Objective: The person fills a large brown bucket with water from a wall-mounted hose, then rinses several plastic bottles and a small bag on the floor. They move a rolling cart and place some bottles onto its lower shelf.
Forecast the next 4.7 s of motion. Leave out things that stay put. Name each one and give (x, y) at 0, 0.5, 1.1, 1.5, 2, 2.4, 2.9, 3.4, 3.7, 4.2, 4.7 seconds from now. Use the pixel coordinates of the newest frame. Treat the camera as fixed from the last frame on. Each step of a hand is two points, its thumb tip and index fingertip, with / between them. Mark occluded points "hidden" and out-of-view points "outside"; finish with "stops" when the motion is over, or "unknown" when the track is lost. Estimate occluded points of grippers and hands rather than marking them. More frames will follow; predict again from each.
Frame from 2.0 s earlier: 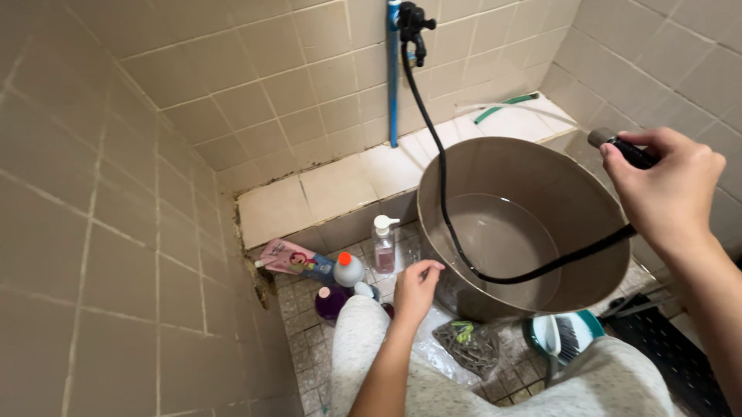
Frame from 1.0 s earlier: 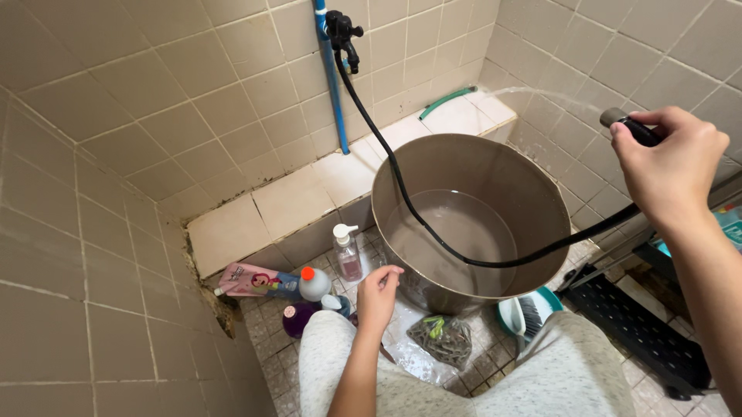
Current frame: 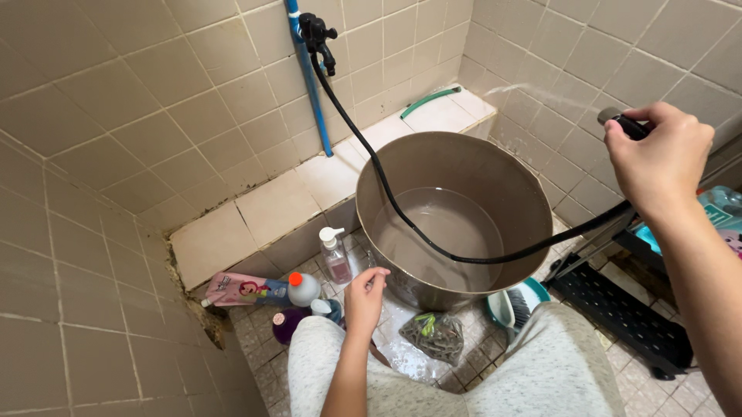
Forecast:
black hose with metal spray nozzle: (624, 123) (628, 110) (639, 101) (670, 85) (604, 106) (646, 88) (582, 122) (571, 139) (574, 147) (578, 145) (570, 146)
right hand: (613, 127)/(628, 121) (617, 116)/(634, 109) (632, 110)/(648, 102) (663, 105)/(685, 96) (597, 114)/(625, 111) (636, 97)/(660, 95) (573, 125)/(597, 125) (561, 137)/(582, 134) (565, 148)/(587, 144) (566, 144)/(590, 143) (559, 144)/(582, 142)

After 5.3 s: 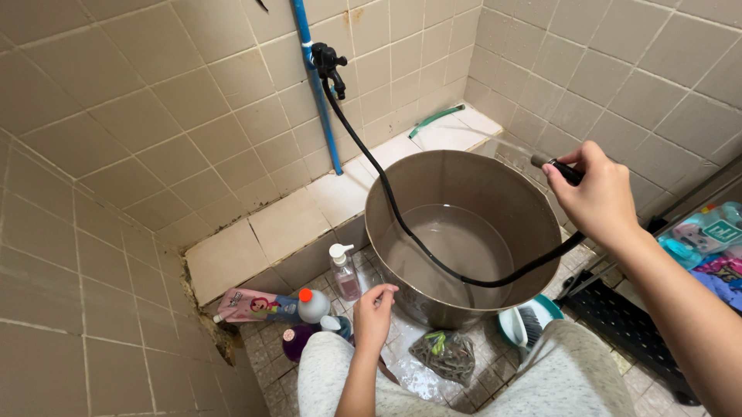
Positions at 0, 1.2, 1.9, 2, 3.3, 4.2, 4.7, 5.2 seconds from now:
black hose with metal spray nozzle: (559, 169) (560, 161) (571, 156) (571, 156) (579, 153) (574, 152) (543, 162) (532, 154)
right hand: (547, 167)/(568, 163) (549, 160)/(569, 157) (558, 156)/(580, 154) (558, 157)/(580, 154) (564, 152)/(585, 153) (563, 151)/(582, 155) (533, 160)/(547, 156) (524, 153)/(534, 150)

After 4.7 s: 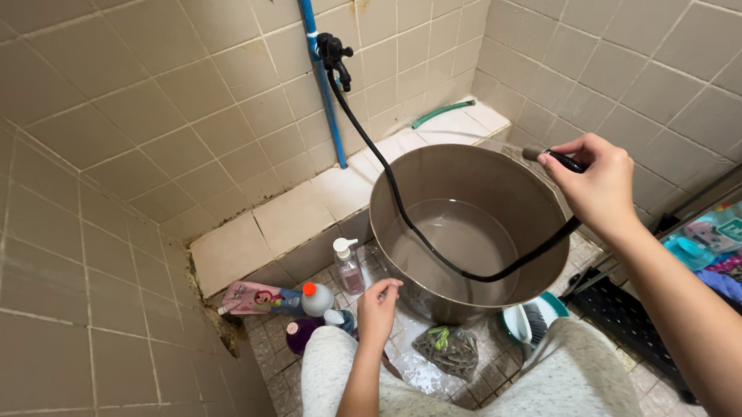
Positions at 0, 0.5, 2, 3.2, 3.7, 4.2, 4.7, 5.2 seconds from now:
black hose with metal spray nozzle: (554, 159) (543, 151) (490, 169) (385, 204) (381, 215) (367, 228) (385, 216) (446, 194)
right hand: (544, 157)/(559, 153) (535, 150)/(545, 146) (482, 171)/(491, 164) (383, 207)/(388, 200) (378, 218)/(382, 211) (366, 232)/(369, 223) (381, 221)/(386, 213) (438, 197)/(450, 194)

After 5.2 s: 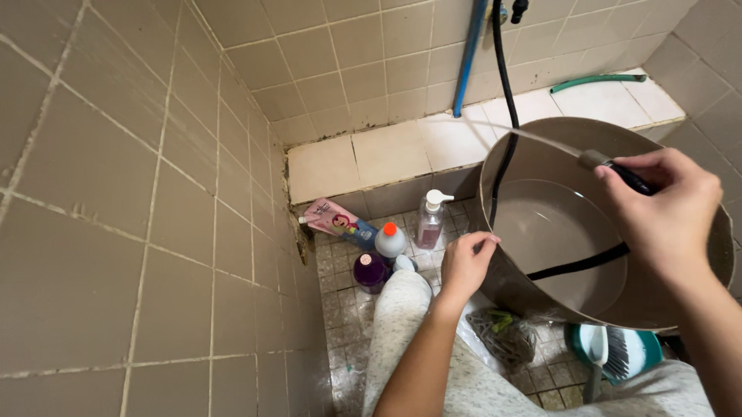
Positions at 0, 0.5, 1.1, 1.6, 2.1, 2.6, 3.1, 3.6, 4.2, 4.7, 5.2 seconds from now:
black hose with metal spray nozzle: (618, 171) (653, 215) (558, 258) (586, 233) (586, 233) (586, 233) (586, 233) (586, 233) (586, 233) (550, 221) (554, 156)
black faucet valve: (518, 5) (518, 5) (518, 5) (518, 5) outside outside outside outside outside hidden hidden
left hand: (493, 237)/(495, 237) (493, 240)/(496, 239) (488, 244)/(492, 243) (477, 198)/(480, 197) (463, 174)/(462, 174) (460, 166)/(461, 165) (459, 169)/(460, 170) (463, 179)/(462, 178) (499, 177)/(497, 173) (504, 170)/(500, 169) (467, 196)/(468, 179)
right hand: (604, 173)/(620, 173) (643, 213)/(659, 212) (542, 268)/(548, 249) (542, 130)/(542, 127) outside outside outside (488, 41)/(498, 8) (585, 277)/(605, 253) (533, 255)/(533, 262) (543, 207)/(539, 204)

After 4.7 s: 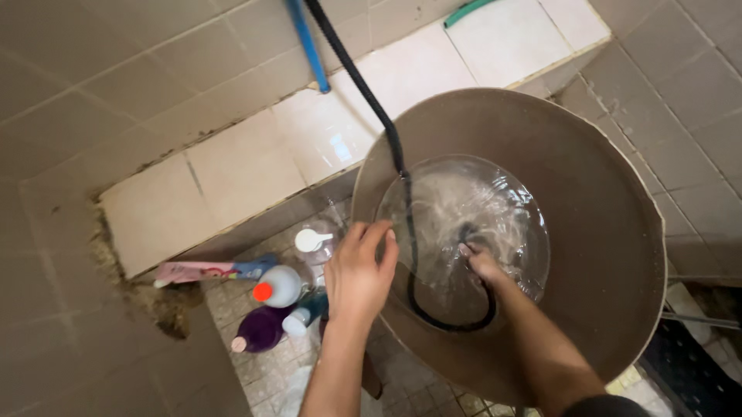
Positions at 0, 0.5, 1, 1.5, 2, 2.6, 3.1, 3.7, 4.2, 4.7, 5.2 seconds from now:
black hose with metal spray nozzle: (468, 240) (421, 345) outside outside outside (166, 402) (159, 406) outside outside outside outside
left hand: (390, 233)/(386, 226) (350, 270)/(347, 245) (349, 297)/(342, 272) (350, 299)/(339, 297) (340, 284)/(338, 271) (341, 264)/(329, 271) (343, 260)/(325, 280) (340, 273)/(329, 252) (343, 304)/(330, 276) (337, 289)/(326, 265) (328, 289)/(326, 262)
right hand: (461, 248)/(463, 252) (450, 267)/(447, 255) (355, 346)/(358, 319) (351, 310)/(360, 297) outside outside outside (319, 306)/(316, 248) (399, 339)/(404, 315) (418, 373)/(421, 345) (420, 383)/(421, 354)

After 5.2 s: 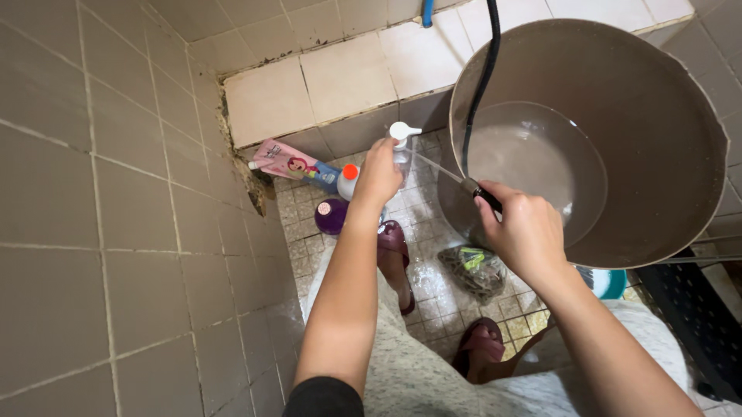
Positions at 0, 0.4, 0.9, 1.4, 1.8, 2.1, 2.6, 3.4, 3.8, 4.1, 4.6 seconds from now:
black hose with metal spray nozzle: (483, 196) (479, 203) (458, 209) (456, 210) (461, 224) (460, 222) (450, 226) (451, 212) (464, 205) (461, 202) (445, 215)
teal bottle with white cap: (364, 215) (364, 215) (364, 215) (364, 215) (364, 215) (364, 215) (364, 215) (389, 215) (389, 195) (391, 195) (399, 217)
left hand: (393, 164)/(396, 141) (392, 170)/(399, 148) (356, 166)/(357, 148) (346, 185)/(348, 167) (358, 184)/(364, 169) (361, 187)/(368, 171) (357, 201)/(365, 182) (379, 204)/(376, 189) (391, 176)/(383, 167) (394, 188)/(387, 174) (399, 214)/(395, 204)
right hand: (478, 201)/(481, 185) (475, 208)/(477, 196) (455, 214)/(455, 197) (453, 217)/(452, 199) (456, 231)/(454, 215) (455, 230)/(453, 213) (447, 233)/(444, 216) (447, 219)/(446, 205) (462, 213)/(459, 197) (458, 210)/(457, 194) (440, 223)/(438, 207)

